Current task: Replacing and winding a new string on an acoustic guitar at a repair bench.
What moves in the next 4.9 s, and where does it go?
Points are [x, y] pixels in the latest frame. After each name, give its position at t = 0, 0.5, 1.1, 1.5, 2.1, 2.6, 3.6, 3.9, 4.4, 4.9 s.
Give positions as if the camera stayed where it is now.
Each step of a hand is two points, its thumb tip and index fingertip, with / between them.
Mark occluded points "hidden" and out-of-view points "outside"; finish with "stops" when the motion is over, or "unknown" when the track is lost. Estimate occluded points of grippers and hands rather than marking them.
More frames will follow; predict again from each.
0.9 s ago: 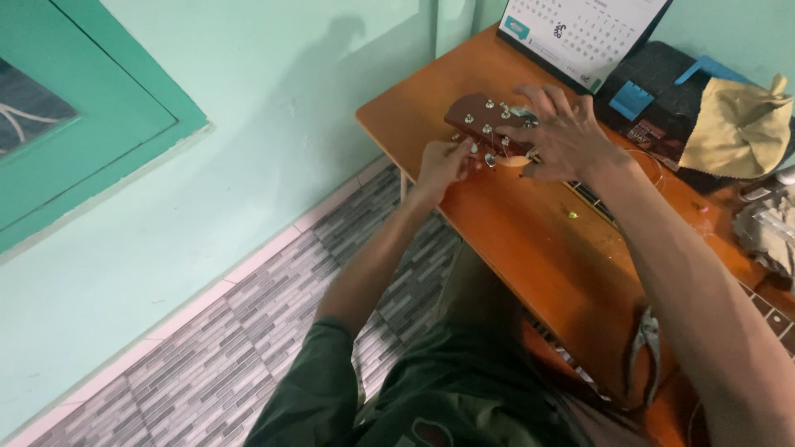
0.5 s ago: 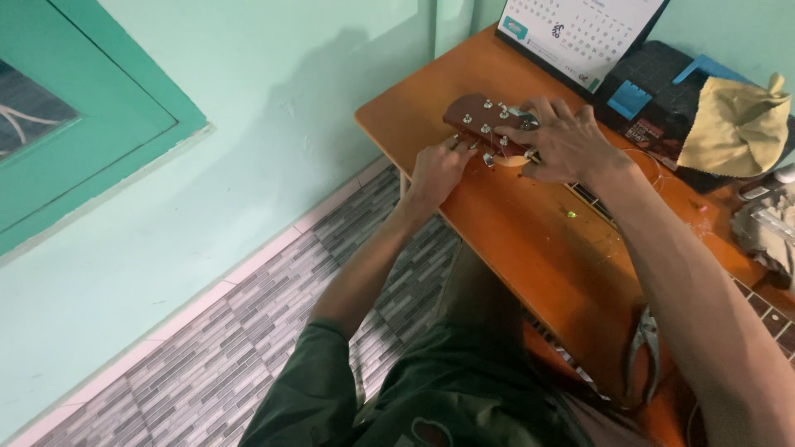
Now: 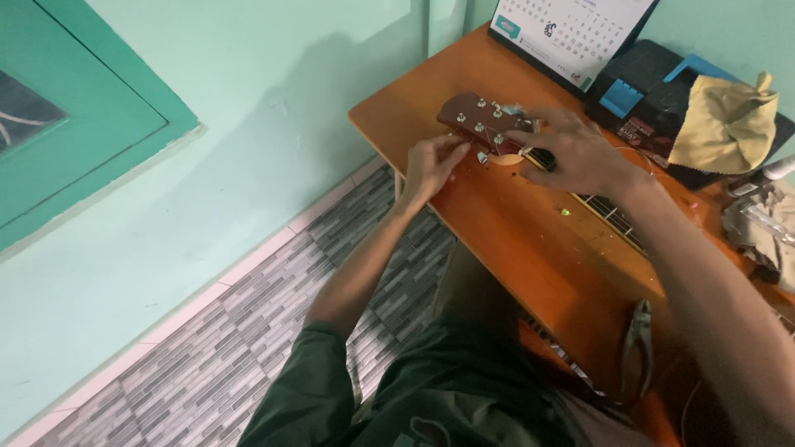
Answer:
left hand: [468, 147]/[464, 146] [474, 148]/[466, 143] [470, 140]/[468, 165] [468, 142]/[475, 160] [478, 145]/[471, 175] [471, 152]/[474, 167] [476, 157]/[472, 178] [476, 159]/[464, 181] [475, 160]/[472, 174] [473, 159]/[471, 174]
right hand: [523, 173]/[511, 135] [557, 182]/[555, 164] [561, 169]/[562, 156] [552, 175]/[554, 160] [500, 124]/[507, 114] [499, 132]/[507, 118] [589, 106]/[592, 114] [514, 126]/[521, 127] [493, 136]/[510, 120] [484, 134]/[511, 128]

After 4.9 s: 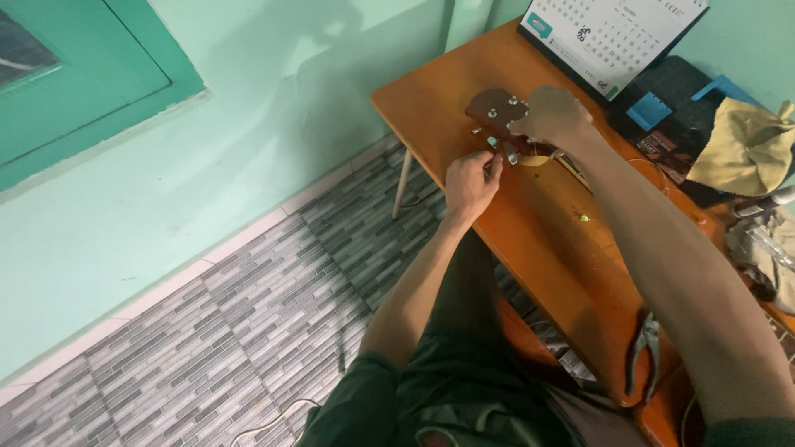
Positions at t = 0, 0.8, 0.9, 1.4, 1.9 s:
left hand: [499, 158]/[494, 173] [500, 163]/[497, 171] [501, 163]/[501, 168] [510, 161]/[510, 174] [512, 160]/[505, 176]
right hand: [509, 134]/[536, 130] [635, 126]/[613, 126] [676, 155]/[667, 153] [628, 192]/[641, 190] [615, 185]/[650, 202]

